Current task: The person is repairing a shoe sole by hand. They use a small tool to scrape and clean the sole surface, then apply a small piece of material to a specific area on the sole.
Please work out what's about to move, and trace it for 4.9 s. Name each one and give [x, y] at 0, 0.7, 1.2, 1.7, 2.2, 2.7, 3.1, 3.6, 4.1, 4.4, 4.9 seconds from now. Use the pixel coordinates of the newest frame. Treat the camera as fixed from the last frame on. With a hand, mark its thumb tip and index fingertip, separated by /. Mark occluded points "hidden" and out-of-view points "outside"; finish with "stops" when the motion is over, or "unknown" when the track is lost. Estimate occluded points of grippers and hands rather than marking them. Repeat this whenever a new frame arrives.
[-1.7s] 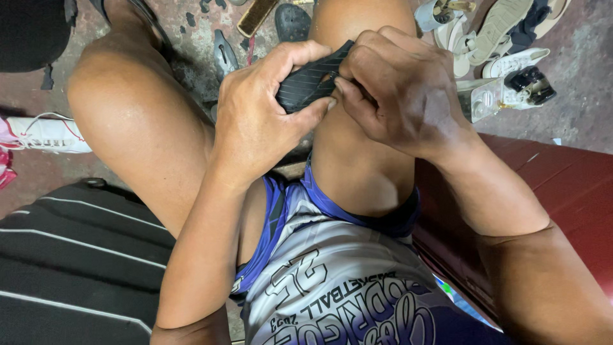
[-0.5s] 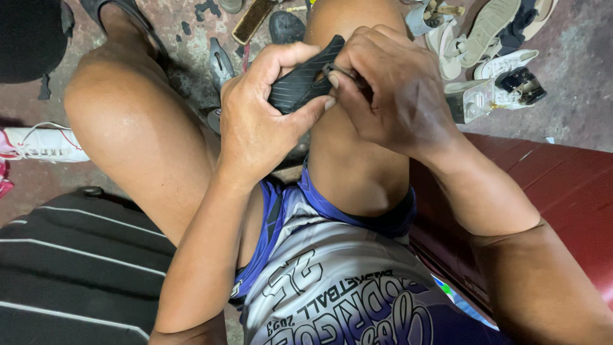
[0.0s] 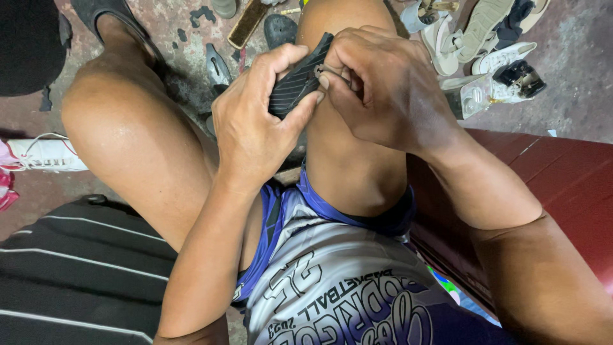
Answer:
black ribbed rubber sole piece: [298, 82] [293, 86] [290, 89] [300, 87] [306, 84] [290, 39] [289, 49] [280, 76] [282, 79] [281, 80] [289, 81]
small metal razor blade: [325, 71] [316, 38] [302, 49] [299, 51] [322, 12] [322, 27] [313, 35] [301, 57] [312, 57] [305, 61] [309, 64]
left hand: [317, 94]/[297, 49] [313, 94]/[306, 74] [301, 82]/[300, 83] [301, 92]/[298, 92] [293, 98]/[299, 77] [279, 67]/[269, 58] [290, 76]/[279, 39] [229, 50]/[288, 22] [237, 54]/[292, 31] [248, 58]/[282, 40] [264, 64]/[296, 56]
right hand: [330, 78]/[350, 78] [322, 41]/[330, 49] [307, 49]/[316, 53] [303, 53]/[316, 53] [324, 21]/[333, 24] [325, 34]/[324, 27] [316, 48]/[319, 40] [301, 68]/[306, 64] [315, 65]/[326, 65] [310, 72]/[321, 70] [311, 68]/[324, 69]

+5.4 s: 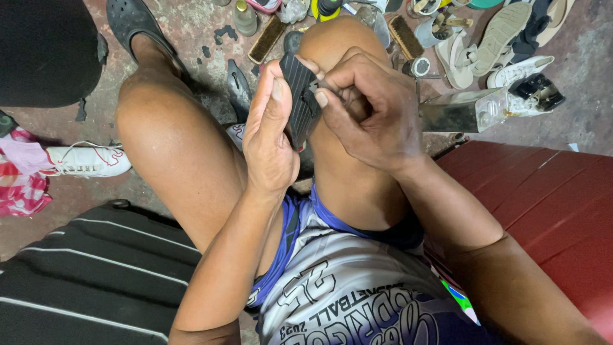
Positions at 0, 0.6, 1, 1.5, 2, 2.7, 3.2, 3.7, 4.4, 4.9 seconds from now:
black ribbed rubber sole piece: [300, 100] [303, 99] [308, 101] [312, 100] [314, 101] [314, 100] [318, 102] [322, 102] [327, 100] [289, 99]
small metal razor blade: [318, 86] [320, 88] [324, 92] [328, 95] [329, 95] [332, 92] [335, 95] [335, 97] [340, 97] [315, 85]
left hand: [275, 85]/[306, 79] [278, 86]/[303, 73] [283, 89]/[318, 80] [289, 91]/[325, 81] [291, 94]/[329, 83] [286, 88]/[325, 80] [294, 97]/[328, 85] [304, 99]/[334, 86] [303, 95]/[336, 85] [250, 72]/[279, 89]
right hand: [319, 95]/[332, 94] [323, 95]/[337, 97] [325, 97]/[336, 98] [327, 104]/[338, 106] [329, 102]/[340, 104] [333, 100]/[341, 104] [333, 101]/[347, 107] [333, 104]/[346, 109] [339, 103]/[351, 108] [320, 94]/[327, 98]

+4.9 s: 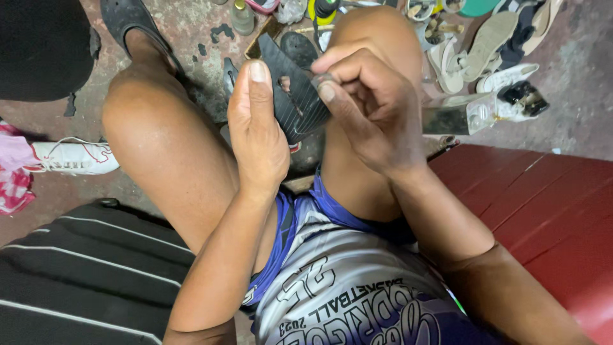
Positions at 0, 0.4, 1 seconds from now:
black ribbed rubber sole piece: [294, 94] [295, 84] [301, 74]
small metal razor blade: [322, 80] [320, 73] [328, 59]
left hand: [256, 66]/[284, 84] [282, 84]/[285, 87] [313, 100]/[298, 96]
right hand: [327, 89]/[333, 95] [317, 84]/[325, 89] [328, 69]/[333, 68]

